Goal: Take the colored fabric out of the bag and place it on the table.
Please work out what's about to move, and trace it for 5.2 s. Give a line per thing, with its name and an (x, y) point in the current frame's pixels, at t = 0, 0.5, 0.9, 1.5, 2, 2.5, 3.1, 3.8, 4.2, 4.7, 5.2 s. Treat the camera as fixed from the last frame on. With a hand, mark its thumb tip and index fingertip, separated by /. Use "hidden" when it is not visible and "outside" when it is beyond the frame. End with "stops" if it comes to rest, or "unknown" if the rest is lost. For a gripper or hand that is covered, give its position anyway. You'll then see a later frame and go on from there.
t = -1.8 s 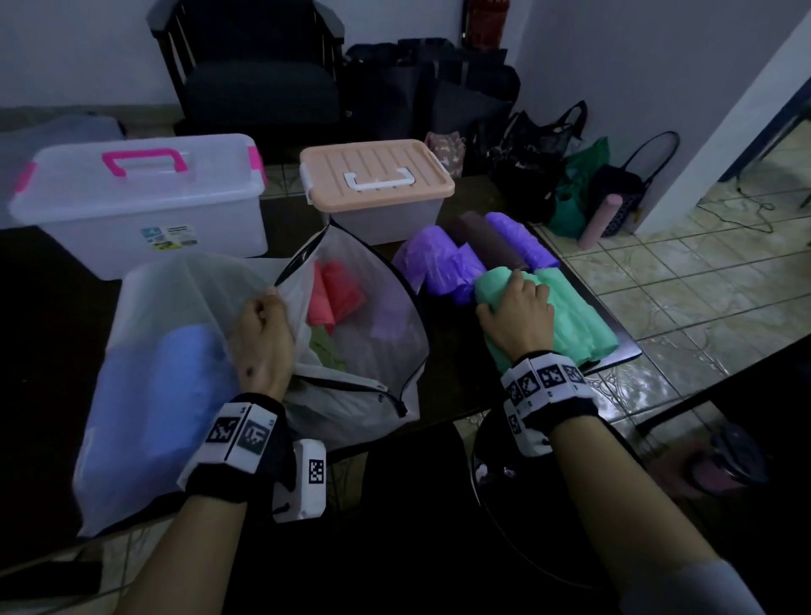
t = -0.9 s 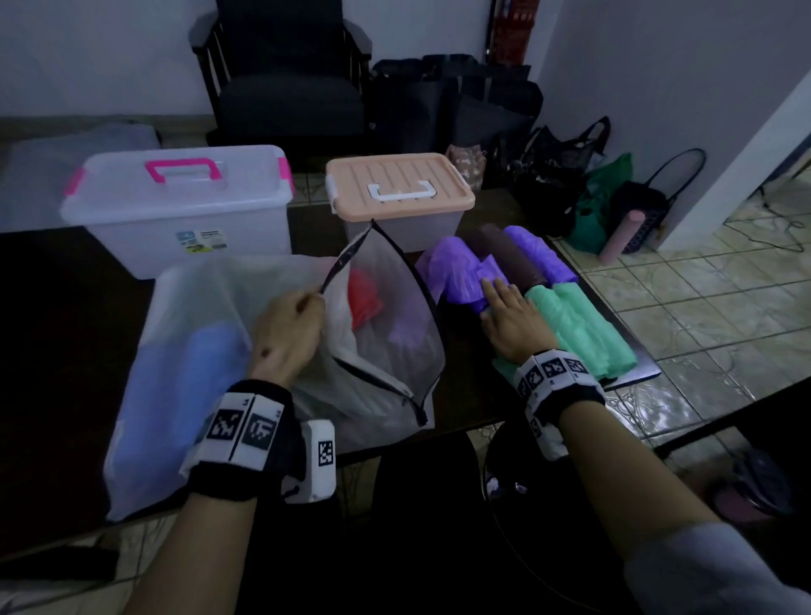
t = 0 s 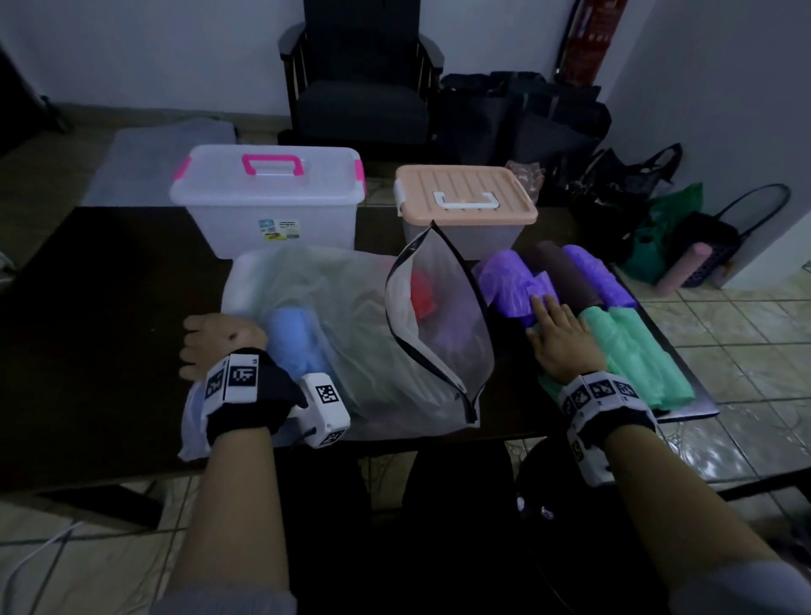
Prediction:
translucent zipper bag: (340, 345) (371, 344) (430, 295) (375, 330) (361, 340) (319, 345) (315, 344) (315, 349) (315, 349) (309, 345) (313, 340)
olive green fabric roll: hidden hidden hidden (506, 361) (506, 361) (491, 335) (538, 317) (519, 337) (517, 327) stops
olive green fabric roll: hidden hidden hidden (496, 275) (496, 275) (496, 275) (496, 275) (496, 275) (496, 275) (450, 273) (472, 259)
left hand: (236, 324)/(197, 327) (269, 266)/(267, 276) (357, 163)/(360, 170) (228, 226)/(255, 228) (231, 245)/(196, 245) (467, 295)/(449, 280) (405, 283)/(401, 306) (400, 283)/(400, 302) (398, 281)/(396, 298) (388, 283)/(386, 295) (387, 281)/(388, 294)
right hand: (530, 328)/(536, 293) (529, 327)/(536, 293) (529, 327)/(536, 295) (533, 324)/(537, 294) (575, 302)/(556, 292) (475, 344)/(498, 346) (550, 311)/(584, 285) (492, 375)/(487, 342) (500, 302)/(487, 250) (456, 309)/(463, 277) (462, 285)/(492, 262)

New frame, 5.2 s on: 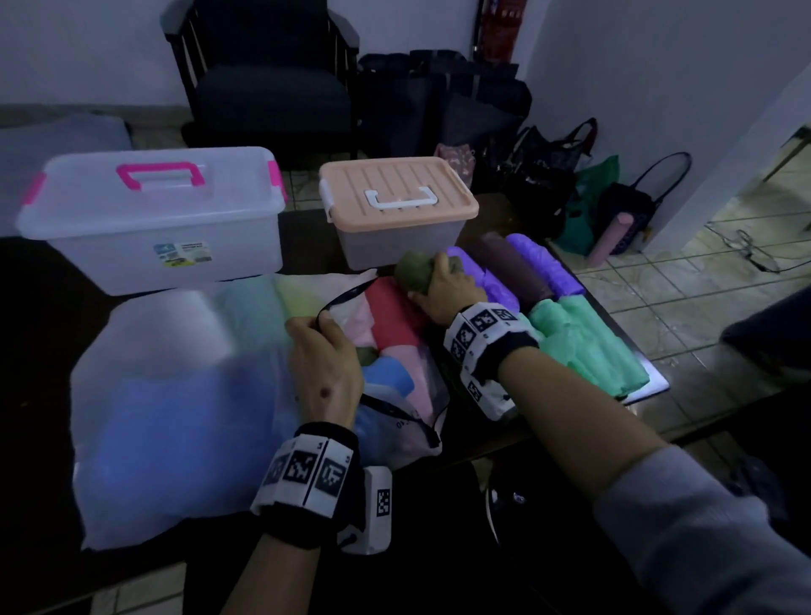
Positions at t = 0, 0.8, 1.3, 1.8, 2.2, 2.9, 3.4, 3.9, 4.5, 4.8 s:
olive green fabric roll: (417, 273) (436, 299) stops
pink fabric roll: (416, 377) (412, 376) (423, 367) (557, 317) (533, 355) (551, 361) stops
red fabric roll: (392, 313) (392, 313) (392, 313) (392, 313) (392, 313) (396, 319) (449, 276) (458, 271) (472, 291) (472, 291)
light blue fabric roll: (380, 391) (380, 391) (380, 391) (380, 391) (380, 391) (380, 391) (380, 391) (380, 391) (367, 390) (380, 374)
left hand: (322, 309)/(326, 323) (321, 314)/(322, 326) (319, 314)/(316, 326) (313, 316)/(311, 328) (314, 317)/(309, 327) (307, 319)/(307, 330) (308, 318)/(307, 329) (306, 318)/(306, 330) (301, 323)/(305, 328) (277, 317)/(280, 323)
right hand: (409, 293)/(438, 263) (395, 367)/(409, 375) (402, 348)/(402, 357) (523, 279)/(534, 264) (505, 315)/(526, 309) (384, 319)/(411, 304) (433, 271)/(445, 275) (458, 266)/(478, 257) (347, 347)/(357, 366) (382, 336)/(385, 342)

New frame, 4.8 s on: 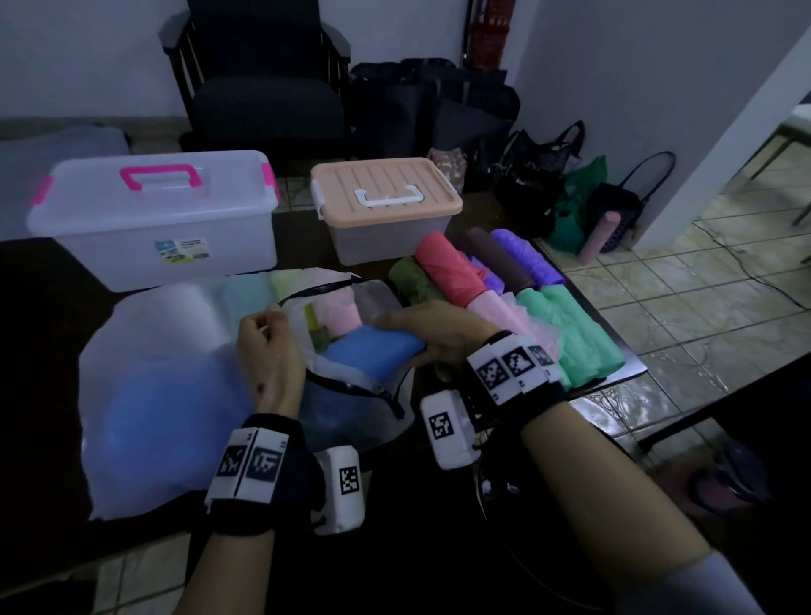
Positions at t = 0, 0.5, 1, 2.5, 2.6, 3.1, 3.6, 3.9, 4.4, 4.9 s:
translucent zipper bag: (226, 380) (242, 380) (240, 377) (243, 384) (242, 383) (240, 380) (235, 380) (230, 380) (235, 378) (239, 377)
light blue fabric roll: (367, 355) (496, 223) (485, 253) (492, 258) stops
olive green fabric roll: (354, 338) (354, 338) (354, 338) (456, 287) (489, 277) (543, 297) (552, 315) stops
pale pink fabric roll: (337, 306) (337, 306) (337, 306) (337, 306) (337, 306) (337, 306) (337, 306) (335, 307) (381, 295) (420, 279)
left hand: (270, 304)/(274, 310) (282, 327)/(290, 334) (282, 327)/(290, 336) (277, 335)/(290, 339) (280, 336)/(293, 337) (283, 324)/(291, 334) (243, 313)/(246, 326) (239, 315)/(245, 330) (234, 316)/(243, 332) (219, 319)/(222, 335)
right hand: (369, 321)/(374, 329) (520, 211)/(521, 230) (493, 253)/(503, 252) (441, 277)/(453, 270) (473, 269)/(494, 258) (516, 283)/(558, 284) (379, 284)/(379, 301) (324, 307)/(348, 322) (375, 301)/(395, 296) (416, 284)/(434, 265)

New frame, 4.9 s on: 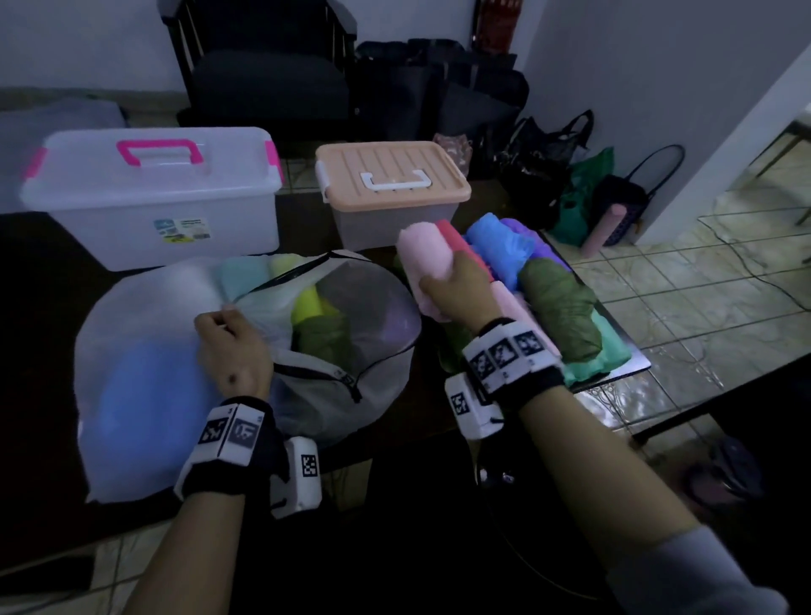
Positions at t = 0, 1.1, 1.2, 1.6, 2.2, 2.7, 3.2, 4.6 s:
translucent zipper bag: (241, 361) (206, 363) (204, 366) (199, 370) (201, 372) (212, 371) stops
pale pink fabric roll: (428, 266) (390, 289) stops
olive green fabric roll: (323, 340) (323, 340) (323, 340) (289, 355) (311, 324) (436, 302) (440, 336) (443, 351)
lime yellow fabric roll: (300, 292) (300, 292) (300, 292) (300, 292) (300, 292) (300, 292) (300, 292) (420, 238)
left hand: (221, 301)/(224, 318) (174, 321)/(189, 339) (178, 322)/(192, 340) (182, 327)/(197, 341) (177, 333)/(200, 348) (177, 335)/(195, 348) (176, 334)/(194, 346) (198, 336)/(205, 350)
right hand: (423, 272)/(442, 253) (406, 265)/(410, 242) (380, 261)/(373, 252) (271, 362)/(304, 364) (316, 316)/(314, 308) (418, 317)/(447, 291) (416, 387)/(433, 367) (426, 248)/(416, 254)

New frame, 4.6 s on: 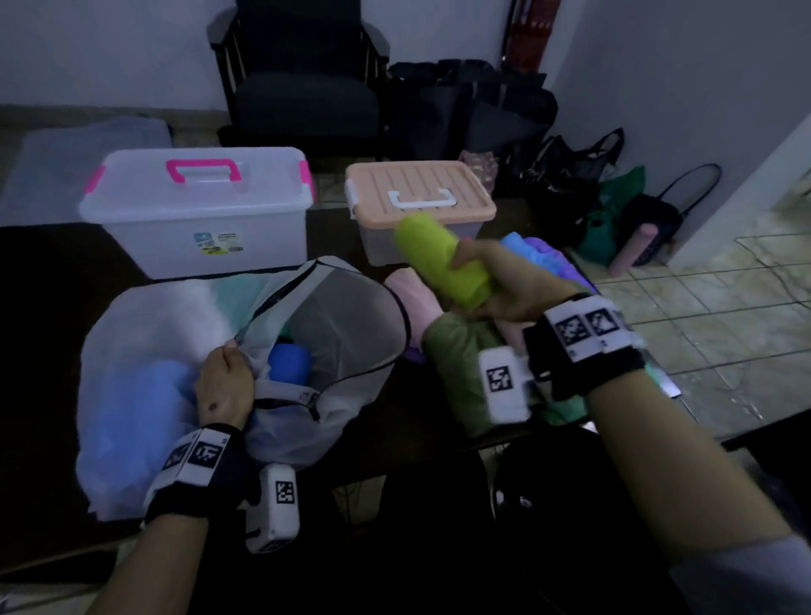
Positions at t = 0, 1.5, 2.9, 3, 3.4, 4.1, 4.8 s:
translucent zipper bag: (234, 374) (239, 380) (233, 387) (237, 385) (240, 383) (247, 349) (307, 356)
lime yellow fabric roll: (442, 259) (556, 257) stops
dark blue fabric roll: (288, 368) (288, 368) (302, 367) (314, 359) (466, 284) (490, 333) (487, 340)
loose light blue fabric: (142, 425) (142, 425) (142, 425) (142, 425) (142, 425) (142, 425) (254, 341)
white fabric roll: (198, 317) (198, 317) (198, 317) (198, 317) (198, 317) (198, 317) (282, 302)
left hand: (226, 345)/(232, 358) (251, 344)/(265, 364) (256, 378)/(272, 393) (259, 374)/(275, 393) (255, 362)/(276, 375) (101, 355)/(68, 356) (233, 245)/(244, 268)
right hand: (448, 268)/(438, 274) (561, 242)/(576, 246) (276, 396)/(314, 371) (296, 373)/(329, 355) (453, 312)/(488, 255) (449, 315)/(460, 284) (448, 316)/(458, 289)

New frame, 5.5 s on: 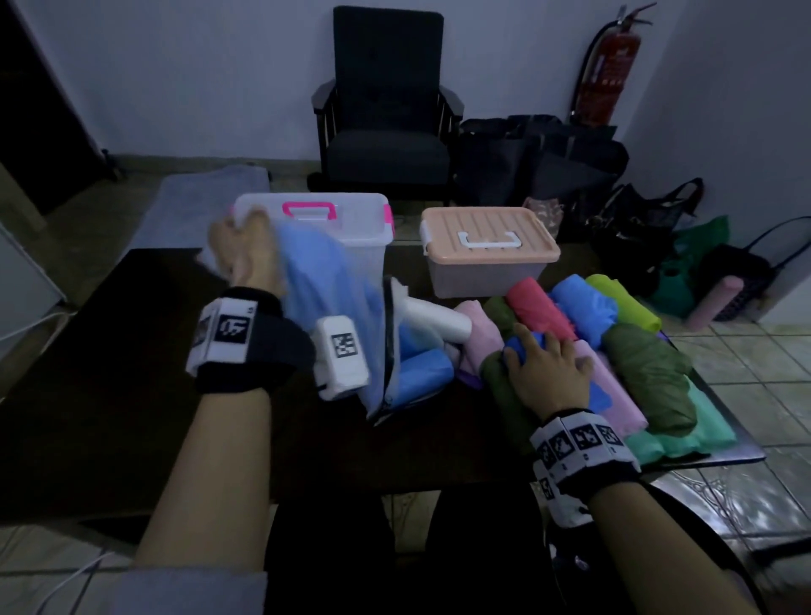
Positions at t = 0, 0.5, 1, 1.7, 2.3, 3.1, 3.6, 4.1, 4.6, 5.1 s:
translucent zipper bag: (323, 298) (301, 320) (302, 348) (303, 351) (291, 341) (288, 332) (296, 340) (280, 348) stops
dark blue fabric roll: (555, 368) (537, 376) stops
loose light blue fabric: (348, 311) (369, 353) (380, 366) (368, 359) (404, 318) (353, 384) (450, 384) (457, 389) (448, 397) (448, 397)
white fabric roll: (435, 320) (435, 320) (435, 320) (435, 320) (435, 320) (435, 320) (435, 320) (435, 320) (379, 310) (391, 310)
left hand: (262, 208)/(251, 213) (329, 248)/(303, 254) (325, 350)/(317, 358) (336, 352)/(341, 367) (300, 342)/(304, 358) (312, 357)/(308, 360) (308, 374)/(303, 353) (343, 351)/(283, 352) (343, 366)/(293, 355) (340, 372)/(291, 357)
right hand: (507, 348)/(521, 323) (516, 315)/(507, 313) (424, 357)/(420, 351) (355, 353)/(363, 347) (420, 278)/(419, 291) (327, 374)/(394, 360) (449, 359)/(438, 335) (410, 401)/(419, 364) (418, 318)/(406, 305) (414, 322)/(418, 299)

